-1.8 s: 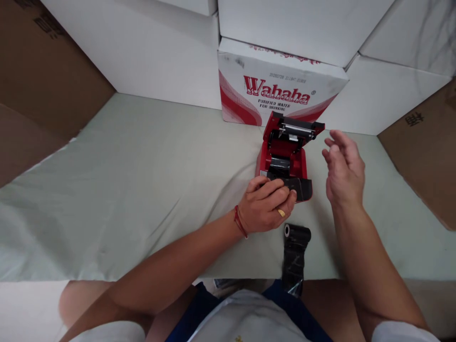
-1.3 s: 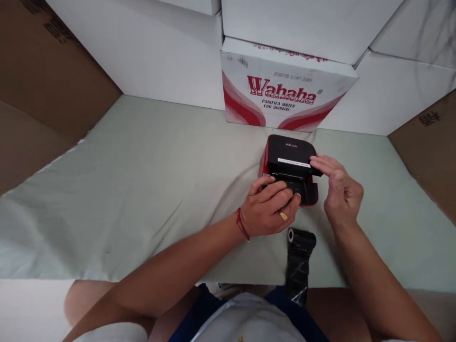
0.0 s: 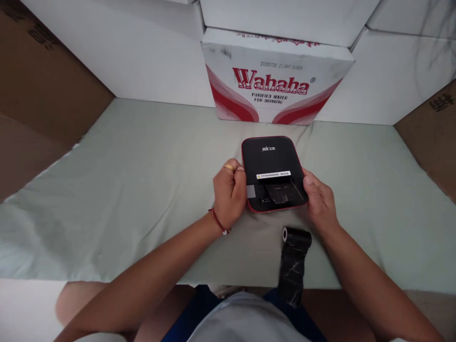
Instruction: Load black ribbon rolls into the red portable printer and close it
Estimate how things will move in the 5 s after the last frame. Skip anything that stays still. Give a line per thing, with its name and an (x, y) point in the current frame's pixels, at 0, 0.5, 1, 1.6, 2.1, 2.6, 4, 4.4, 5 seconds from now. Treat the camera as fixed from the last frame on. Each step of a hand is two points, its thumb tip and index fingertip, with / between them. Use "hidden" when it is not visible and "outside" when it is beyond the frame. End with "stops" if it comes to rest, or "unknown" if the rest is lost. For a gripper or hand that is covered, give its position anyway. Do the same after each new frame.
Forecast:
black ribbon roll with white core: (272, 165) (272, 165) (272, 165) (272, 165) (272, 165) (266, 162) (352, 219) stops
black ribbon roll with white core: (296, 238) (296, 238) (296, 238) (296, 238) (296, 238) (296, 238) (298, 240) (295, 172) (269, 159)
left hand: (242, 166)/(239, 184) (247, 183)/(251, 172) (270, 217)/(280, 196) (249, 181)/(239, 148) (250, 182)/(240, 144) (250, 181)/(244, 148) (242, 170)/(247, 150) (243, 166)/(245, 154) (244, 178)/(245, 157)
right hand: (305, 178)/(291, 165) (303, 185)/(295, 166) (292, 209)/(280, 196) (291, 204)/(280, 199) (314, 179)/(293, 179) (275, 160)/(270, 158) (301, 244)/(287, 232) (302, 180)/(287, 163) (269, 159)/(258, 152)

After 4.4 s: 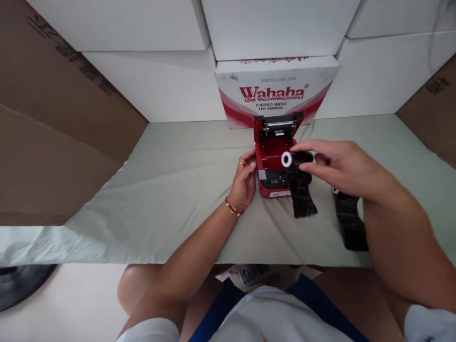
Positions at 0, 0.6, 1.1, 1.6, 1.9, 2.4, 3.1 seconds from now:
black ribbon roll with white core: (297, 160) (276, 155) (278, 161) stops
left hand: (255, 162)/(255, 152) (257, 170)/(255, 154) (283, 193)/(292, 183) (283, 194)/(291, 183) (285, 194)/(289, 173) (264, 179)/(253, 153) (263, 173)/(251, 141)
right hand: (304, 166)/(290, 154) (276, 155)/(266, 150) (287, 120)/(282, 114) (304, 166)/(289, 161) (302, 170)/(289, 163) (307, 181)/(291, 170) (297, 190)/(288, 188)

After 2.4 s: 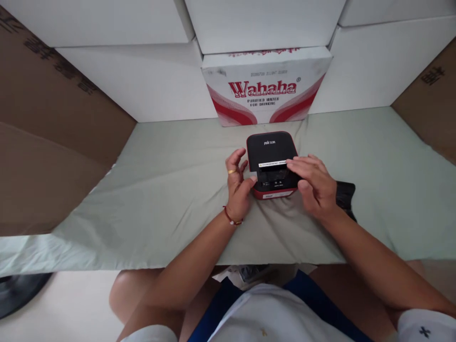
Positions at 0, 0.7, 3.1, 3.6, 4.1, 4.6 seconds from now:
black ribbon roll with white core: (345, 192) (345, 192) hidden (268, 157) stops
left hand: (257, 178)/(245, 151) (256, 172)/(244, 138) (253, 170)/(249, 144) (254, 170)/(249, 144) (253, 175)/(248, 161) (277, 198)/(287, 188)
right hand: (301, 180)/(284, 168) (291, 189)/(282, 187) unknown

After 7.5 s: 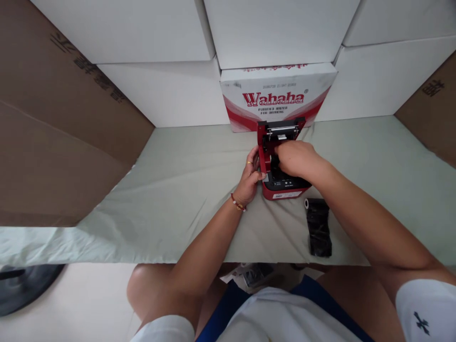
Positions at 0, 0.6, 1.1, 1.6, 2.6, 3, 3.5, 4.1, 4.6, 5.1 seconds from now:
black ribbon roll with white core: (278, 160) (350, 175) (356, 194) stops
black ribbon roll with white core: (317, 206) (317, 206) (315, 203) (295, 160) (280, 163) stops
left hand: (266, 175)/(260, 146) (266, 174)/(261, 146) (266, 174)/(260, 146) (266, 175)/(257, 144) (289, 197)/(299, 182) (290, 196)/(301, 185) (288, 195)/(299, 185) (271, 182)/(267, 162) (265, 178)/(255, 145) (266, 174)/(255, 145)
right hand: (280, 160)/(277, 156) (343, 170)/(344, 173) (313, 206)/(303, 198) (296, 165)/(286, 155) (304, 117)/(301, 105) (310, 154)/(295, 147) (308, 169)/(292, 163) (310, 187)/(297, 186) (307, 187)/(297, 187) (312, 184)/(298, 188)

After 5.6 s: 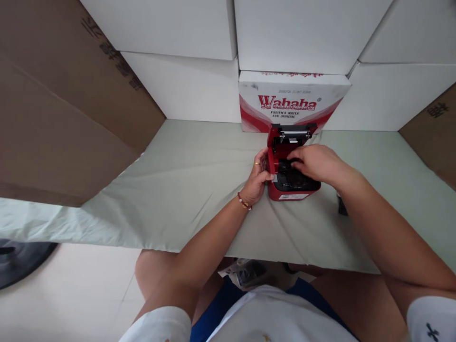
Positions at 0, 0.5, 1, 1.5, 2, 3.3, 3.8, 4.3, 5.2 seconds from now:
black ribbon roll with white core: (342, 204) (342, 204) (342, 204) (350, 198) (400, 190) (287, 165) stops
black ribbon roll with white core: (286, 165) (289, 157) (340, 192) (321, 211) stops
left hand: (273, 173)/(268, 149) (273, 177)/(269, 149) (272, 174)/(269, 148) (272, 174)/(269, 149) (272, 175)/(269, 149) (282, 189)/(282, 168) (292, 198)/(305, 191) (290, 198)/(303, 190) (274, 177)/(261, 144)
right hand: (293, 162)/(287, 161) (290, 163)/(287, 156) (345, 187)/(333, 186) (349, 201)/(343, 189) (381, 198)/(371, 179) (305, 198)/(296, 181) (331, 129)/(325, 114) (313, 165)/(295, 167) (310, 194)/(295, 188)

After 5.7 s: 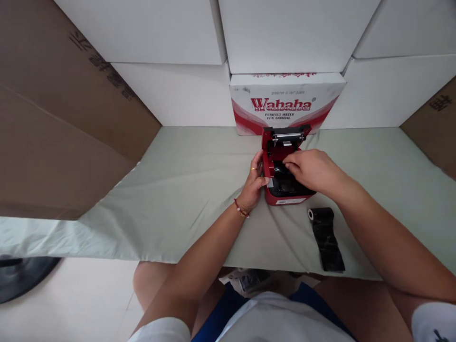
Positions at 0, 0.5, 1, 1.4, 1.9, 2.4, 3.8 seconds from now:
black ribbon roll with white core: (281, 168) (281, 159) (354, 178) (347, 242) stops
black ribbon roll with white core: (321, 216) (321, 216) (321, 216) (320, 216) (330, 187) (284, 160) (284, 171)
left hand: (270, 180)/(264, 149) (271, 178)/(265, 151) (271, 178)/(266, 151) (270, 178)/(266, 151) (271, 178)/(266, 151) (271, 176)/(267, 150) (295, 204)/(307, 192)
right hand: (289, 164)/(284, 168) (288, 164)/(285, 158) (348, 175)/(348, 173) (328, 215)/(321, 207) (331, 195)/(320, 181) (284, 161)/(276, 155) (325, 144)/(303, 139)

